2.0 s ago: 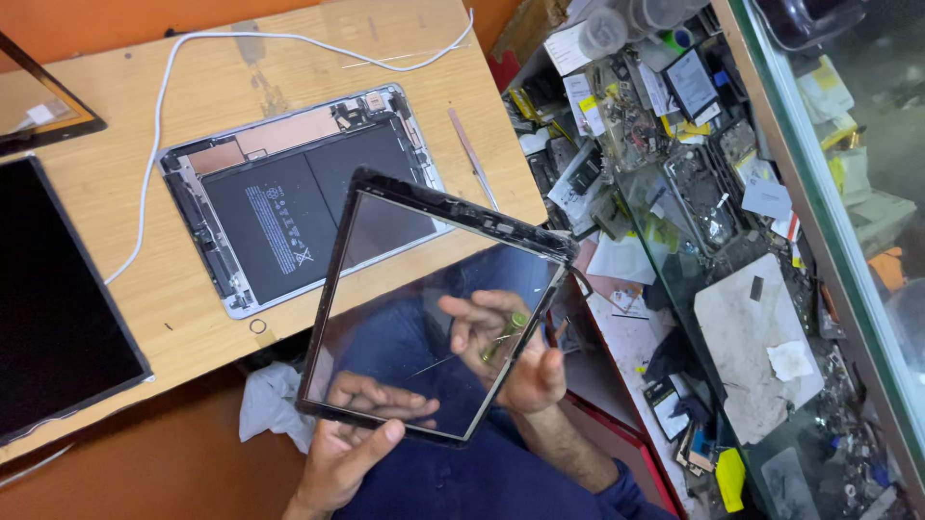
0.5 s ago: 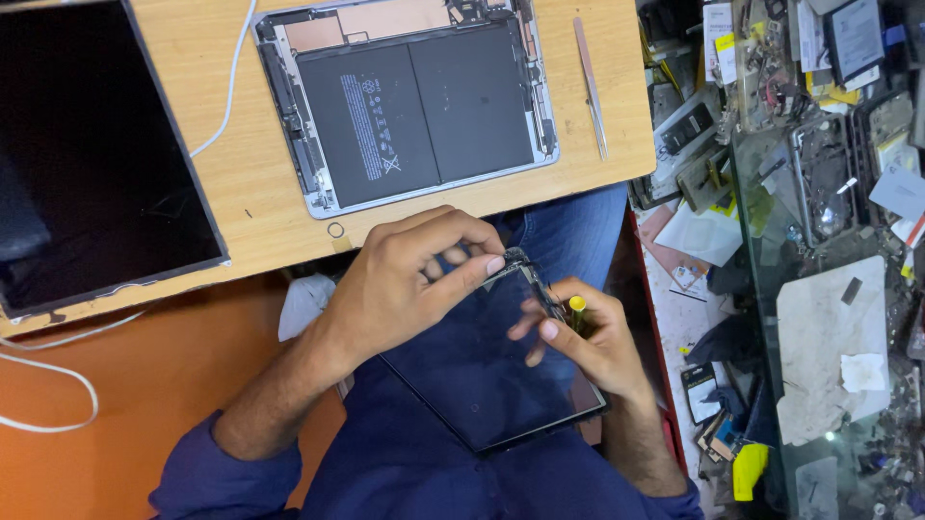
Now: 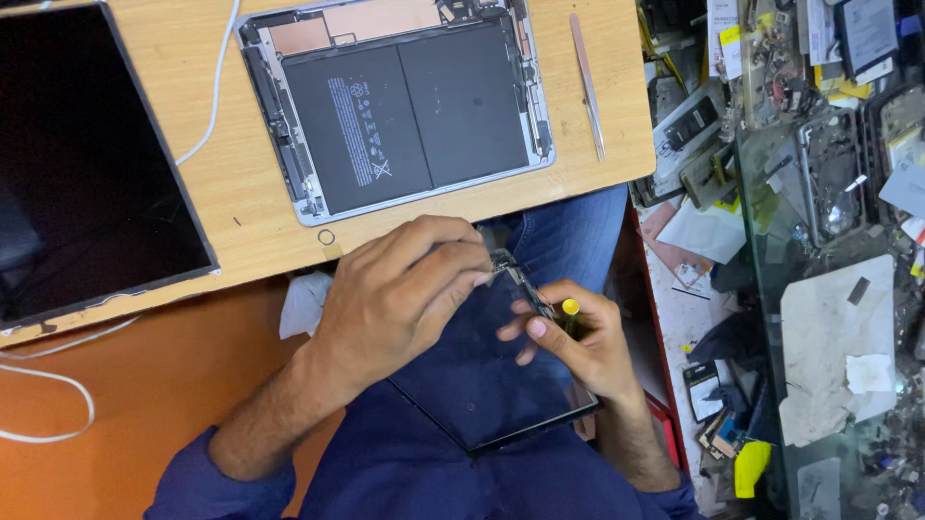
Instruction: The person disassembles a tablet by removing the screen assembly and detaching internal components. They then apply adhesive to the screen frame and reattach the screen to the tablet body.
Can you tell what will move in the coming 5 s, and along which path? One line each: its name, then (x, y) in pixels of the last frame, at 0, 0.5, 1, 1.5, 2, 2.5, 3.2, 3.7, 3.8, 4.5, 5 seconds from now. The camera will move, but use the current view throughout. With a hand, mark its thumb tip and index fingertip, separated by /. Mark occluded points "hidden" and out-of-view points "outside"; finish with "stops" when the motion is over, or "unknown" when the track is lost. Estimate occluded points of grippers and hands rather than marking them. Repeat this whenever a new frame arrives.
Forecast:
black-framed tablet touchscreen glass: (477, 354) (474, 335) (432, 351) (434, 345) (438, 348) (428, 315) (427, 254) (424, 251) (421, 253) (421, 250) (449, 230)
small green screwdriver with yellow cap: (569, 315) (653, 283) (526, 256) (512, 279) (533, 280) (523, 226) (504, 97) (516, 82) (523, 77) (693, 57) (671, 330)
left hand: (487, 282)/(483, 260) (463, 294)/(465, 281) (448, 291)/(456, 279) (469, 284)/(471, 275) (471, 290)/(477, 283) (458, 223)/(475, 222) (436, 122)/(457, 129) (436, 122)/(452, 134) (433, 125)/(449, 137) (433, 124)/(448, 119) (445, 110)/(462, 112)
right hand: (534, 323)/(522, 310) (607, 308)/(600, 268) (509, 269)/(498, 248) (511, 285)/(500, 271) (514, 288)/(505, 278) (506, 243)/(491, 211) (485, 118)/(473, 103) (494, 113)/(491, 113) (500, 106)/(500, 109) (672, 79)/(674, 89) (645, 327)/(652, 319)

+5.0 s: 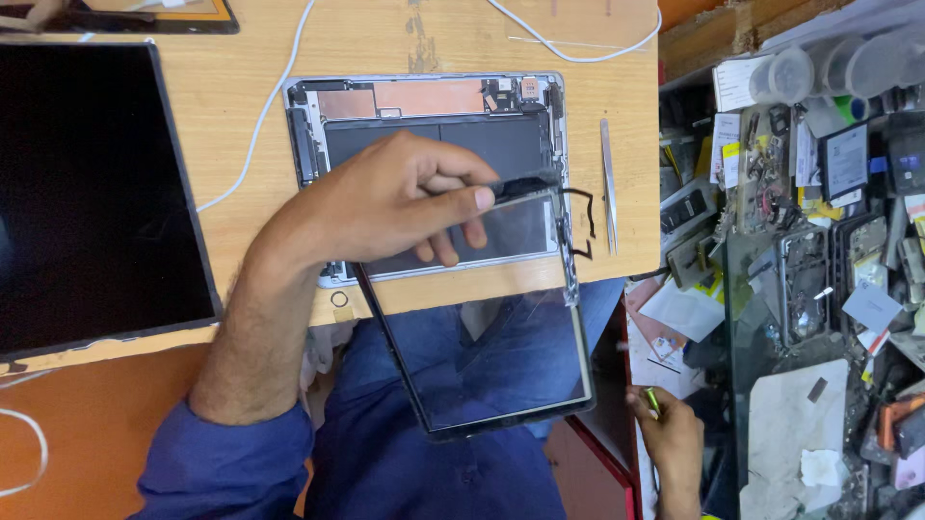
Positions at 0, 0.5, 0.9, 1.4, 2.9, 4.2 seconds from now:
black-framed tablet touchscreen glass: (470, 311) (672, 240) (640, 181) (647, 182) (671, 205) (455, 245)
small green screwdriver with yellow cap: (653, 402) (613, 357) (595, 305) (612, 313) (637, 331) (634, 237)
home button with black flex cable: hidden hidden (514, 314) (520, 302) (550, 336) (504, 356)
left hand: (485, 196)/(497, 193) (466, 225)/(489, 205) (505, 329)/(481, 277) (502, 345)/(489, 335) (545, 341)/(538, 319) (427, 358)/(432, 359)
right hand: (629, 395)/(636, 387) (611, 390)/(620, 310) (599, 331)/(650, 242) (629, 324)/(686, 248) (631, 346)/(694, 255) (617, 251)/(611, 231)

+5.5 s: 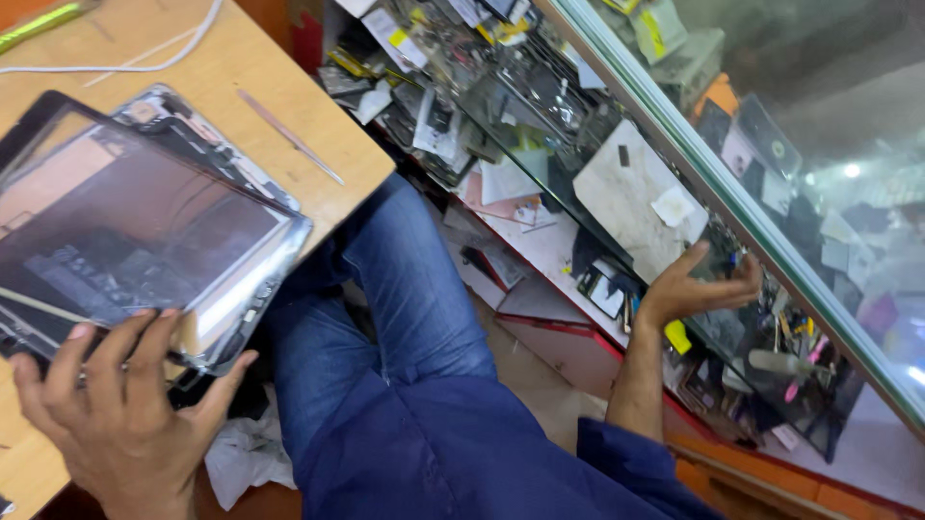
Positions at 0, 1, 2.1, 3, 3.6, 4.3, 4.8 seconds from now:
black-framed tablet touchscreen glass: (137, 238) (94, 276) (78, 278) (46, 267) (36, 267) (59, 271) (74, 274)
translucent squeeze bottle with needle tip: (778, 363) hidden (177, 325) (392, 227) (585, 191) (518, 213) (518, 213)
left hand: (239, 361)/(166, 330) (222, 379)/(140, 347) (166, 349)/(153, 355) (166, 351)/(156, 349) (179, 352)/(173, 348) (188, 335)/(178, 350) (177, 345)/(175, 356)

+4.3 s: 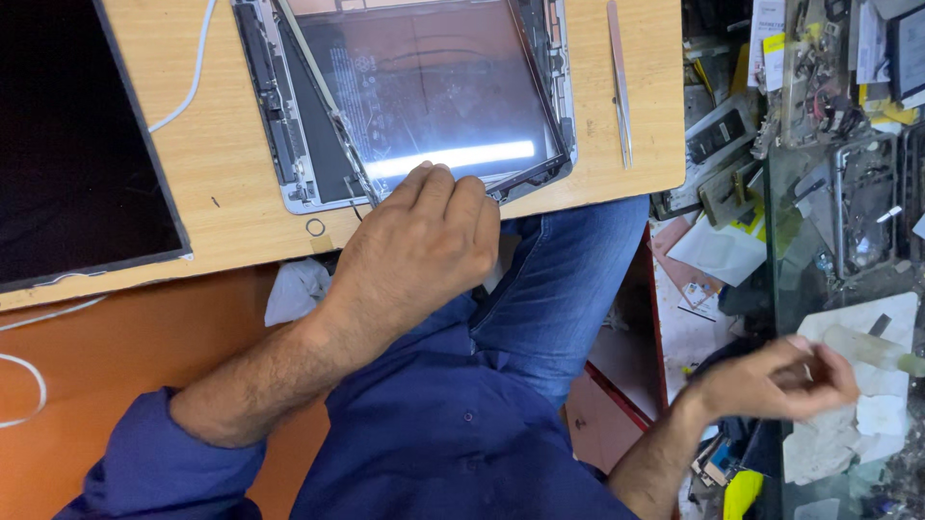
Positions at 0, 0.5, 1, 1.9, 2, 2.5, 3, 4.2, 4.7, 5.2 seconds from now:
black-framed tablet touchscreen glass: (429, 79) (441, 93) (446, 94) (421, 108) (421, 108) (421, 111) (422, 109) (409, 117) (419, 118) (423, 114)
left hand: (463, 211)/(447, 217) (451, 212)/(447, 222) (453, 216)/(440, 214) (382, 247)/(374, 222) (371, 245)/(369, 220) (400, 224)/(403, 205) (432, 206)/(436, 190) (435, 237)/(394, 210) (445, 214)/(420, 207) (443, 225)/(424, 208)
right hand: (803, 337)/(825, 351) (515, 206)/(517, 187) (505, 199)/(505, 186) (501, 195)/(507, 191) (503, 195)/(507, 192) (501, 196)/(506, 189) (450, 240)/(453, 201) (471, 203)/(448, 192) (501, 151)/(496, 139) (500, 188)/(497, 186)

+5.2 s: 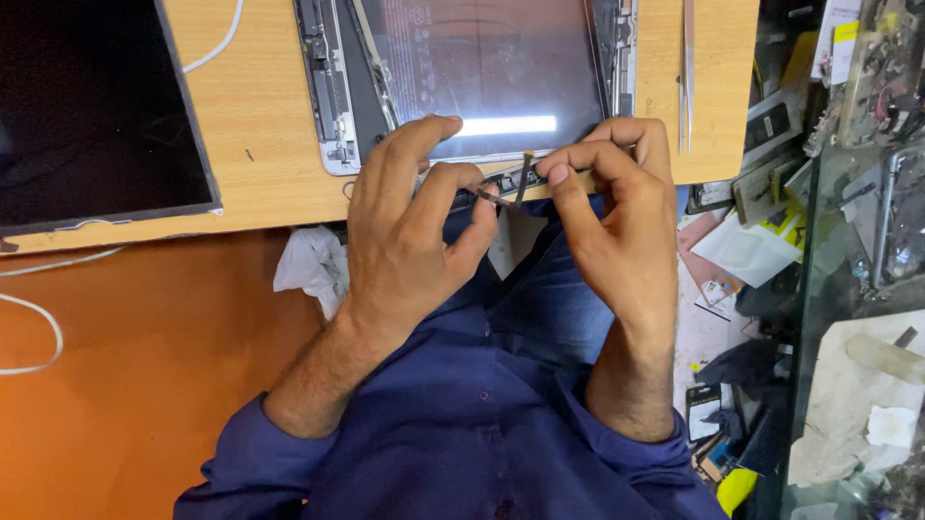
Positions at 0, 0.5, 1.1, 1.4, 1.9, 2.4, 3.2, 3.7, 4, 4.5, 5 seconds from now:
black-framed tablet touchscreen glass: (487, 72) (488, 75) (489, 73) (491, 74) (489, 74) (484, 72) (472, 58) stops
home button with black flex cable: (513, 181) (517, 179) (518, 179) (521, 178) (529, 172) (533, 173) (549, 205) (564, 275) (568, 271) (565, 278) (561, 280)
left hand: (487, 199)/(471, 179) (497, 186)/(472, 177) (495, 192)/(480, 181) (498, 186)/(482, 178) (515, 185)/(497, 181) (532, 187)/(508, 181) (546, 221)/(534, 206) (523, 306)/(552, 308) (504, 284)/(526, 288) (446, 241)/(443, 212) (541, 291)/(527, 286)
right hand: (553, 164)/(549, 161) (553, 168)/(549, 165) (541, 182)/(554, 159) (547, 181)/(555, 158) (547, 183)/(559, 152) (547, 184)/(560, 156) (601, 190)/(609, 179) (601, 261)/(587, 238) (596, 272)/(604, 246) (593, 284)/(604, 266) (581, 291)/(601, 267)

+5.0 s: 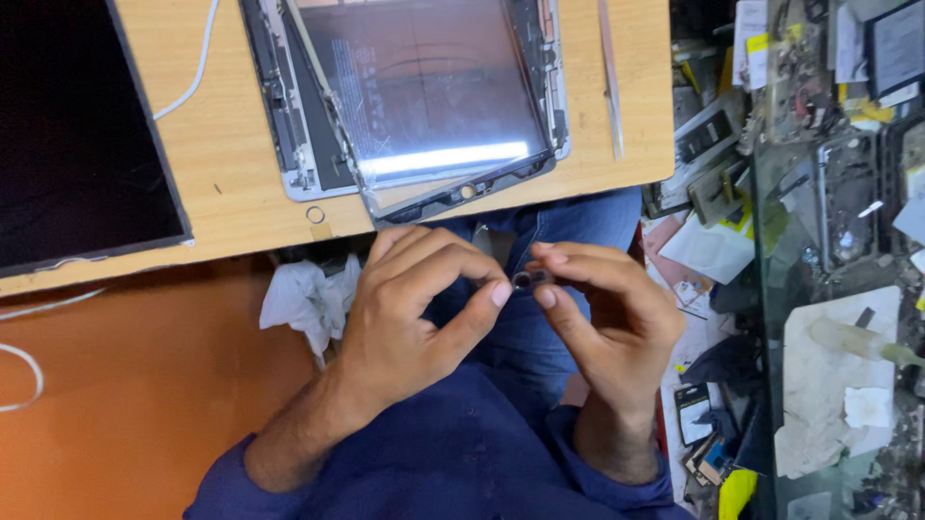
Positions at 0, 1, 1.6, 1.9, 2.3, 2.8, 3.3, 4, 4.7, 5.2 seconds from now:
home button with black flex cable: (523, 280) (511, 275) (513, 272) (512, 269) (510, 268) (512, 267) (471, 260) (524, 281) (447, 237) (490, 266)
left hand: (500, 290)/(489, 287) (497, 288)/(477, 292) (504, 282)/(483, 283) (505, 282)/(484, 284) (501, 276)/(483, 277) (502, 273)/(483, 277) (457, 262)/(447, 263) (522, 280)/(503, 274) (439, 248)/(426, 240) (486, 272)/(469, 276)
right hand: (541, 288)/(556, 264) (541, 272)/(547, 249) (533, 266)/(540, 251) (530, 264)/(541, 249) (514, 263)/(541, 255) (526, 252)/(541, 248) (650, 296)/(660, 290) (819, 398)/(851, 395) (838, 454)/(846, 454) (757, 388)/(769, 401)

